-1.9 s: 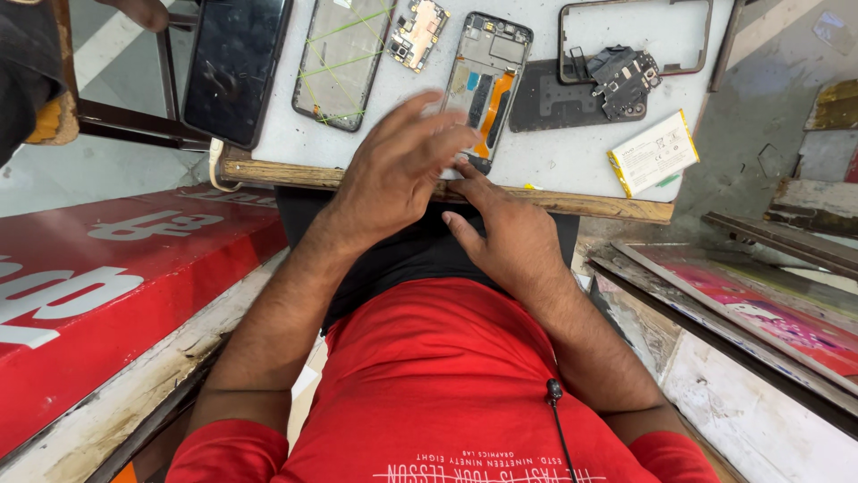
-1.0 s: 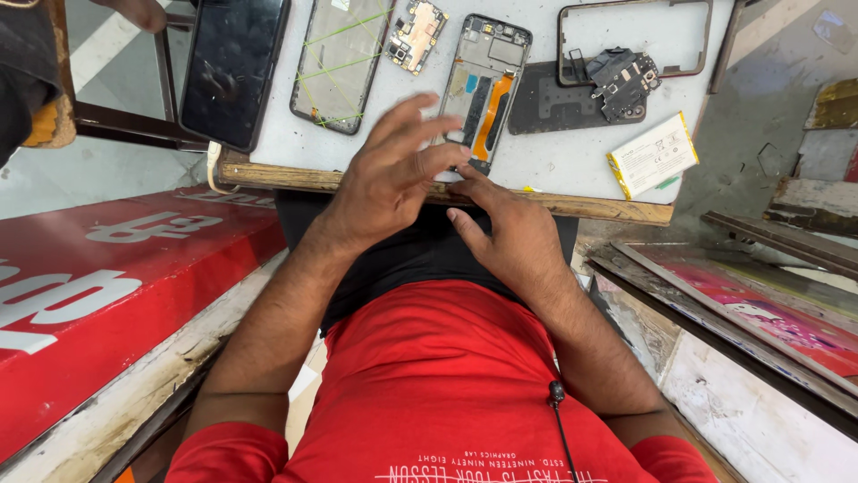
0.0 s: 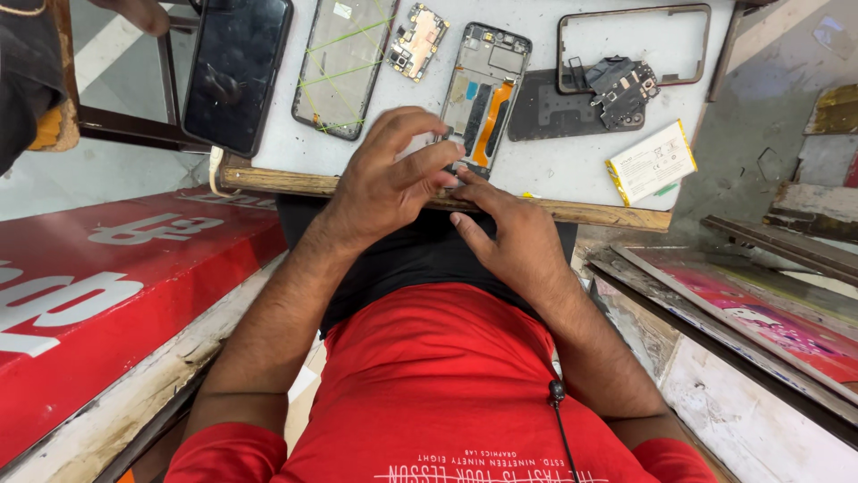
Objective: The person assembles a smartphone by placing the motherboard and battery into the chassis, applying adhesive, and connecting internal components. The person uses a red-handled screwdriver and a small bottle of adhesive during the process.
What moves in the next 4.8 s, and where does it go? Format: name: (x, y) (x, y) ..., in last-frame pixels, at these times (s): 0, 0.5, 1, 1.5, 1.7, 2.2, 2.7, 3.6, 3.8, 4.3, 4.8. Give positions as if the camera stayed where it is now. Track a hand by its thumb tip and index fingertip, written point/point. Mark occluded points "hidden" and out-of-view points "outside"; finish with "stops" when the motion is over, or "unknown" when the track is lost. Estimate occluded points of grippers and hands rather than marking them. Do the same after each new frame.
red-handled screwdriver: hidden hidden (396, 138) (350, 124) (358, 136) (452, 155) (453, 151) (458, 160) (460, 161) (460, 162) (469, 167)
left hand: (441, 175)/(449, 150) (433, 159)/(466, 138) (415, 147)/(402, 114) (370, 128)/(321, 82) (376, 140)/(321, 96) (462, 162)/(431, 106) (465, 160)/(435, 105) (470, 170)/(442, 121) (473, 172)/(446, 124) (473, 172)/(446, 126) (483, 175)/(466, 134)
right hand: (453, 220)/(458, 194) (455, 222)/(460, 197) (458, 230)/(460, 192) (535, 198)/(539, 191) (529, 196)/(534, 187) (516, 192)/(520, 178) (514, 193)/(517, 177) (515, 189)/(515, 177) (510, 193)/(507, 176) stops

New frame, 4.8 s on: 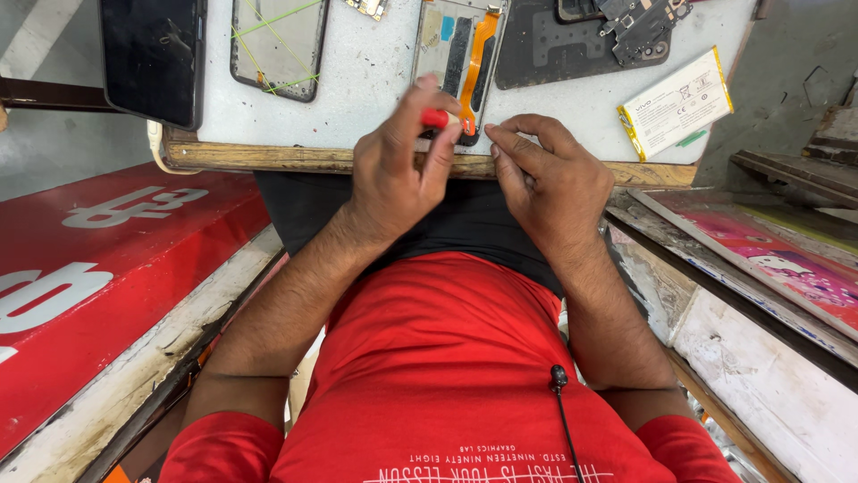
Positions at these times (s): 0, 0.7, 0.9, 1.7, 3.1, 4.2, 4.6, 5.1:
red-handled screwdriver: (438, 119) (485, 127) hidden hidden (496, 132) (488, 127) (498, 135) (498, 134)
left hand: (459, 127)/(428, 78) (504, 144)/(546, 131) (498, 146)/(550, 126) (504, 166)/(532, 138) (487, 147)/(543, 137) (493, 149)/(533, 132) (507, 148)/(542, 139) (504, 151)/(537, 136)
right hand: (497, 149)/(493, 127) (499, 157)/(512, 141) (481, 296)/(485, 288) (548, 465)/(527, 446) (495, 129)/(500, 120) (502, 141)/(494, 101) (491, 130)/(490, 113) (493, 131)/(489, 113)

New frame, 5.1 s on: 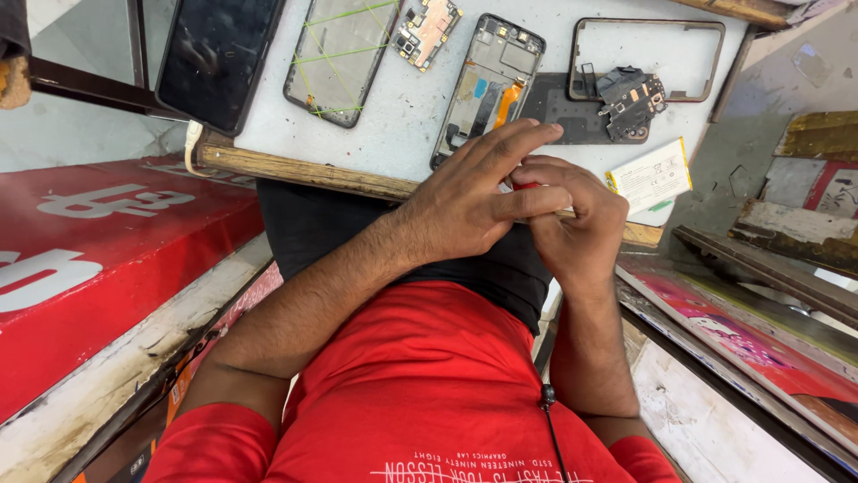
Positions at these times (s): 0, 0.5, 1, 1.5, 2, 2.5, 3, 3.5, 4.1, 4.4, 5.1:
red-handled screwdriver: (526, 186) (518, 184) (461, 159) (404, 134) (350, 98) (368, 113) (403, 142) (413, 141) (410, 138) (402, 135) (410, 140)
phone chassis with orange flex cable: (488, 90) (488, 90) (488, 90) (488, 90) (482, 93) (479, 98) stops
left hand: (523, 201)/(565, 194) (526, 199)/(561, 192) (521, 204)/(552, 175) (417, 145)/(383, 66) (375, 103)/(314, 58) (390, 117)/(343, 68) (440, 151)/(384, 93) (448, 153)/(393, 92) (441, 148)/(391, 92) (436, 145)/(381, 95) (441, 152)/(385, 100)
right hand: (522, 184)/(522, 169) (527, 189)/(545, 162) (512, 205)/(574, 164) (477, 198)/(499, 147) (480, 187)/(493, 147) (480, 191)/(499, 154) (494, 181)/(497, 180) (469, 192)/(467, 171) (462, 202)/(460, 174) (470, 191)/(480, 165) (471, 181)/(478, 175)

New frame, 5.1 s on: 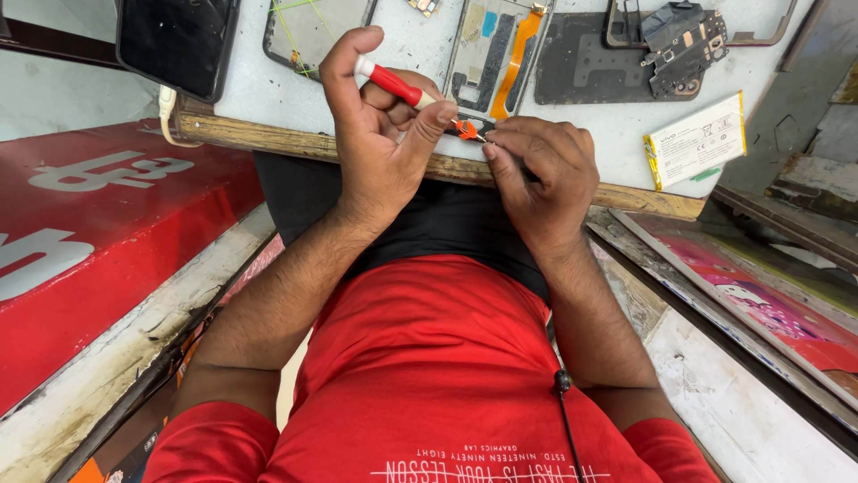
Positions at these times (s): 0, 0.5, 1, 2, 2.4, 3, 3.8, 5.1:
red-handled screwdriver: (414, 98) (428, 113) (396, 113) (447, 143) (446, 134) hidden hidden hidden
left hand: (451, 111)/(385, 49) (467, 132)/(405, 60) (442, 120)/(374, 73) (465, 154)/(487, 162) (461, 160)/(483, 149) (450, 139)/(479, 112) (437, 140)/(484, 126) (456, 133)/(476, 111)
right hand: (486, 144)/(494, 137) (480, 152)/(494, 145) (477, 147)/(487, 122) (485, 149)/(477, 127) (480, 144)/(478, 125) (502, 137)/(500, 119) (492, 135)/(504, 106) (523, 133)/(508, 112)

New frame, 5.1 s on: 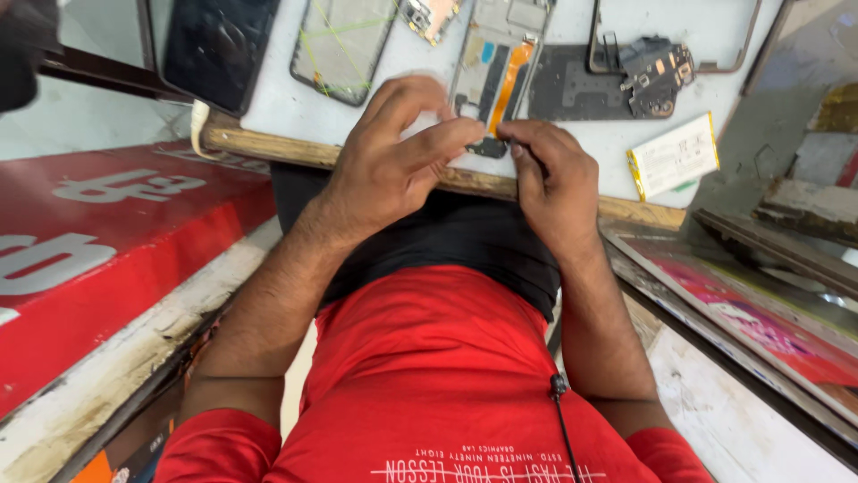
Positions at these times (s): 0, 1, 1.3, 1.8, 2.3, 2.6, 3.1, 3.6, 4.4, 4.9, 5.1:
red-handled screwdriver: hidden (361, 95) (370, 83) (422, 121) (452, 135) (455, 143) (480, 168) (483, 172) (486, 170) (475, 157) (477, 159)
left hand: (460, 146)/(479, 125) (382, 99)/(325, 57) (388, 85)/(339, 44) (444, 133)/(390, 70) (471, 149)/(425, 86) (474, 154)/(431, 99) (495, 172)/(471, 149) (499, 172)/(482, 155) (500, 169)/(484, 150) (496, 160)/(469, 122) (499, 164)/(470, 128)
right hand: (521, 147)/(507, 128) (552, 149)/(542, 145) (570, 151)/(552, 161) (498, 164)/(511, 133) (498, 167)/(503, 154) (496, 168)/(504, 155) stops

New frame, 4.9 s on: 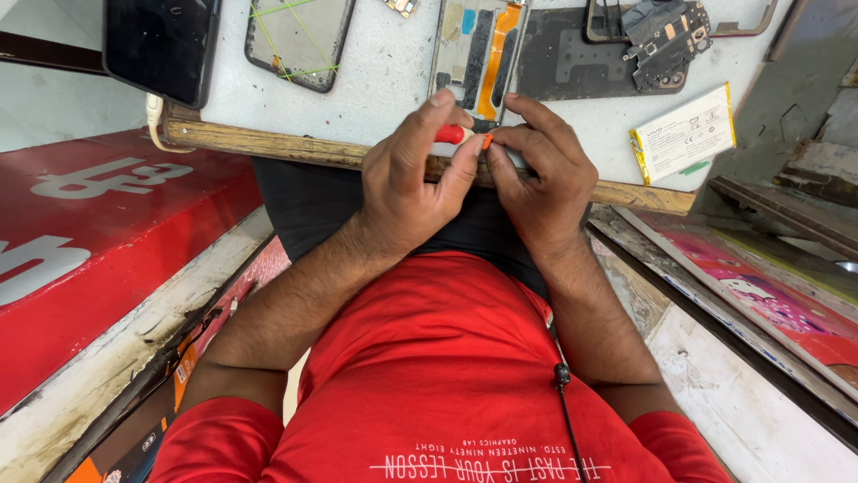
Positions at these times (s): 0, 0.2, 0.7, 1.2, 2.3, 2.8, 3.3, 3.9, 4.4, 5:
red-handled screwdriver: (457, 136) (459, 137) (426, 124) (432, 125) (483, 151) hidden hidden hidden hidden (495, 123)
phone chassis with orange flex cable: (479, 44) (481, 46) (484, 45) (484, 45) (482, 49) (483, 50) (487, 42) (486, 46) (485, 30) (490, 22)
left hand: (483, 138)/(445, 96) (486, 143)/(447, 103) (448, 127)/(396, 77) (453, 127)/(407, 89) (486, 154)/(522, 164) (483, 166)/(521, 154) (496, 163)/(526, 141) (496, 154)/(544, 145) (499, 146)/(546, 134) (500, 160)/(533, 138)
right hand: (492, 143)/(499, 135) (492, 143)/(501, 137) (542, 123)/(551, 91) (547, 123)/(546, 107) (525, 118)/(522, 109) (515, 133)/(511, 115) (506, 133)/(503, 114) (503, 131)/(499, 112) (499, 129)/(498, 107) (505, 136)/(503, 107)

